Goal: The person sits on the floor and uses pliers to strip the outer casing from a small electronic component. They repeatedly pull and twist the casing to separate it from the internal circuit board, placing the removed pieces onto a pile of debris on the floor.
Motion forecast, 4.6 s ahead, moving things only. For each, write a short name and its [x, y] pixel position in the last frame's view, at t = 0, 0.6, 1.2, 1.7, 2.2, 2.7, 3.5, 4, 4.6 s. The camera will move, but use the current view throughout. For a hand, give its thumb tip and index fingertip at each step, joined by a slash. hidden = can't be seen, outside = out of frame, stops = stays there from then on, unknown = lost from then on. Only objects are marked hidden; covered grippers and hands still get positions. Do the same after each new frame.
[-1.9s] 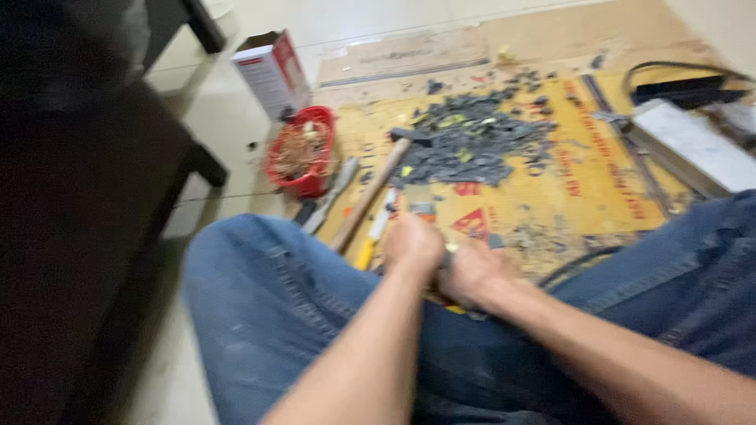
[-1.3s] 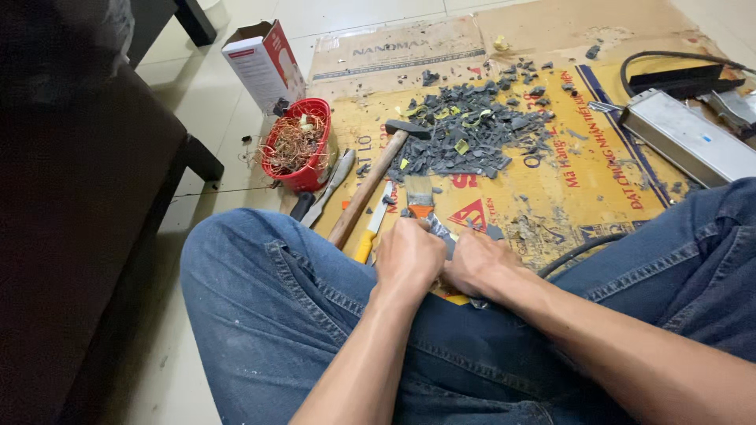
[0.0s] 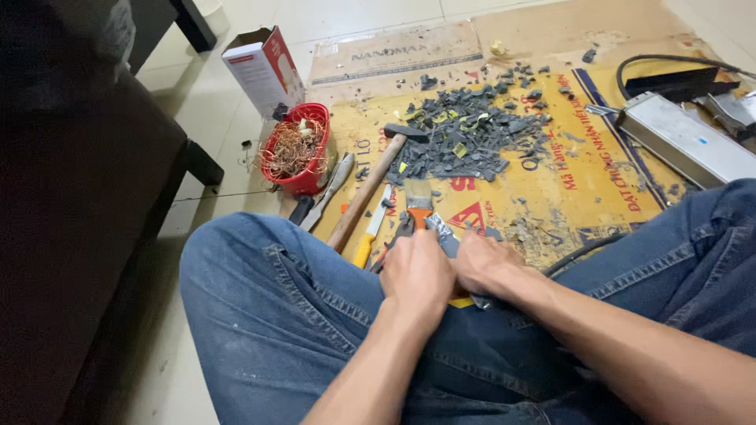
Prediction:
left hand: [435, 254]/[433, 255] [455, 244]/[442, 252] [453, 247]/[421, 256] [455, 247]/[426, 260] [429, 245]/[426, 247] [435, 249]/[439, 250] [424, 245]/[421, 246] [444, 260]/[428, 263] [445, 252]/[430, 255]
right hand: [459, 257]/[468, 255] [457, 251]/[463, 253] [451, 267]/[464, 247] [458, 258]/[469, 248] [457, 261]/[469, 253] [455, 268]/[471, 253] [445, 272]/[468, 256] [459, 265]/[470, 250] [458, 264]/[469, 256]

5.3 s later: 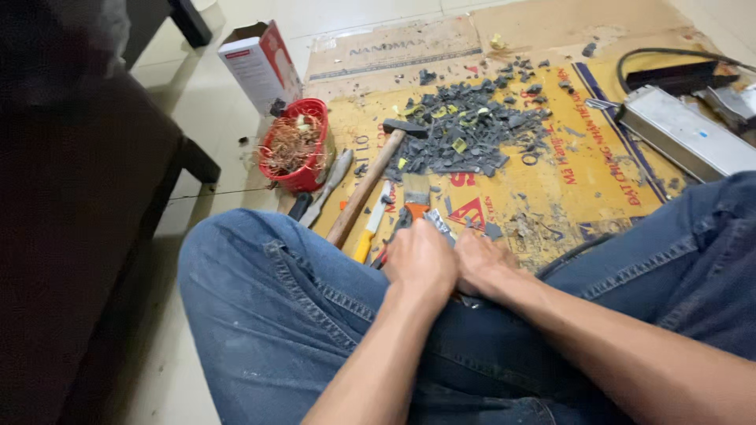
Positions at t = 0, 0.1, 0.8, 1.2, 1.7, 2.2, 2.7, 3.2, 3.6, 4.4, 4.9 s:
left hand: [453, 245]/[429, 249] [453, 246]/[429, 254] [441, 244]/[430, 251] [434, 237]/[422, 242] [447, 246]/[434, 251] [450, 242]/[432, 240] [432, 245]/[439, 240] [451, 234]/[433, 244] [430, 239]/[438, 241] [446, 245]/[440, 241] [433, 242]/[438, 235]
right hand: [461, 259]/[468, 243] [466, 249]/[468, 247] [458, 256]/[467, 253] [455, 261]/[469, 251] [461, 253]/[468, 249] [461, 256]/[468, 257] [464, 249]/[470, 250] [451, 251]/[456, 247] [446, 247]/[457, 245] stops

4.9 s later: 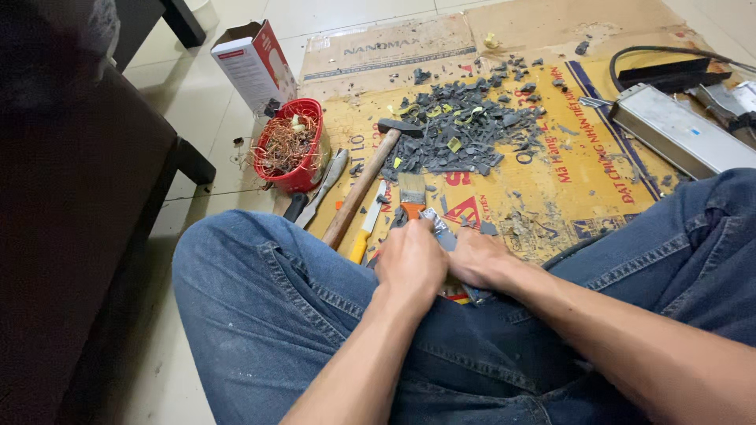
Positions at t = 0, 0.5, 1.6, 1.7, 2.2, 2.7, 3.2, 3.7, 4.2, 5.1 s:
gray electronic module with black cable: [450, 244] [448, 243] [451, 245] [452, 246] [471, 237] [471, 235] [468, 240] stops
left hand: [428, 244]/[433, 238] [428, 249]/[433, 240] [432, 253]/[433, 245] [423, 238]/[432, 238] [431, 249]/[441, 246] [439, 248]/[443, 254] [441, 256]/[443, 268] [442, 257]/[442, 268] [444, 263]/[445, 274] [450, 262]/[450, 271]
right hand: [440, 251]/[456, 244] [438, 255]/[458, 246] [430, 255]/[452, 244] [432, 258]/[454, 247] [478, 251]/[471, 236] [456, 240]/[466, 235] [457, 249]/[473, 241] [461, 258]/[474, 246] [462, 258]/[468, 239] [463, 255]/[474, 239]

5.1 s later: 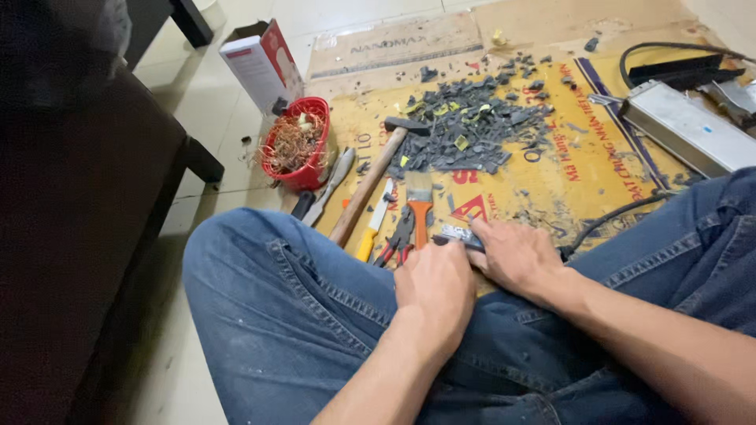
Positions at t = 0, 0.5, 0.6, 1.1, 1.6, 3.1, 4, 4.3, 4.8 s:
gray electronic module with black cable: [475, 242] [500, 215] [505, 218] [490, 227] [494, 232] [488, 227] stops
yellow-handled knife: [373, 224] [373, 224] [385, 215] [401, 219] [411, 237] [410, 226] [410, 233] [400, 230] [399, 230]
left hand: [456, 262]/[455, 271] [402, 215]/[396, 211] [384, 208]/[379, 216] [439, 202]/[426, 211] [446, 208]/[430, 230] [442, 210]/[425, 221] [453, 219]/[432, 234] [438, 212]/[419, 226] [429, 218]/[421, 235]
right hand: [469, 255]/[479, 239] [503, 239]/[513, 212] [506, 242]/[519, 215] [496, 248]/[508, 230] [500, 250]/[512, 234] stops

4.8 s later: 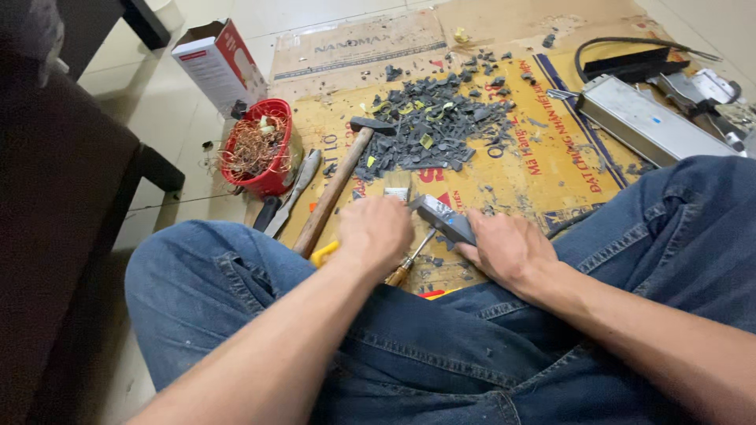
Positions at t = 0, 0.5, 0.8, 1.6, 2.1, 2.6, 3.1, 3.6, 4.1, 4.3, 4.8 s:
gray electronic module with black cable: [452, 224] [449, 225] [453, 226] [452, 227] [452, 226] [451, 226] [458, 210] [450, 219] [449, 220] [447, 219] [439, 228]
yellow-handled knife: [366, 230] [357, 229] [366, 238] [361, 229] [372, 230] [343, 208] [348, 223] stops
left hand: [396, 216]/[389, 234] [390, 215]/[380, 230] [414, 221]/[398, 236] [417, 222]/[392, 232] [427, 212]/[402, 223] [374, 194]/[363, 210] [414, 263]/[408, 270] [440, 236]/[429, 242] [443, 240]/[440, 248] [457, 227]/[435, 246] [442, 238]/[420, 252]
right hand: [463, 249]/[478, 232] [462, 251]/[475, 235] [463, 250]/[476, 234] [463, 249]/[480, 233] [462, 251]/[485, 235] [456, 241]/[467, 221] [461, 224]/[476, 210] [445, 237]/[465, 229] [452, 246]/[469, 238] [447, 250]/[466, 236] [449, 249]/[452, 241]

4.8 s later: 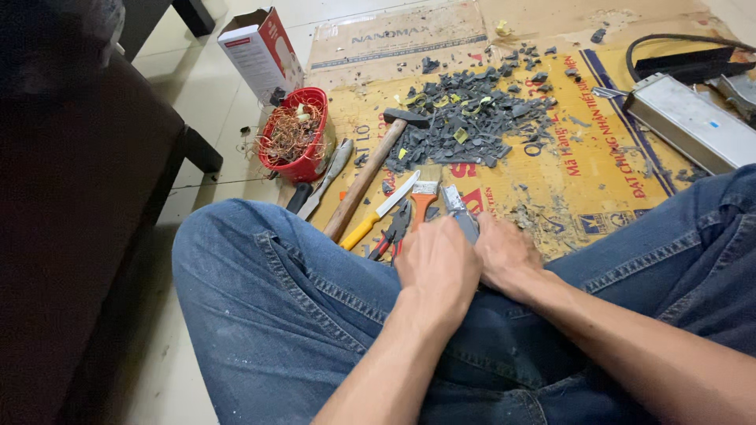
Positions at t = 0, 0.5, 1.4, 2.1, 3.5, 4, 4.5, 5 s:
gray electronic module with black cable: [468, 224] [448, 222] [462, 233] stops
left hand: [472, 233]/[448, 247] [437, 224]/[439, 235] [447, 244]/[455, 240] [445, 245]/[439, 245] [454, 249]/[460, 245] [450, 245]/[454, 243] [460, 248]/[450, 256] [451, 243]/[449, 248]
right hand: [478, 246]/[480, 238] [467, 228]/[469, 228] [480, 250]/[483, 244] [467, 238]/[479, 246] [479, 218]/[481, 242] [472, 247]/[480, 240] [457, 246]/[479, 241] [474, 245]/[481, 239]

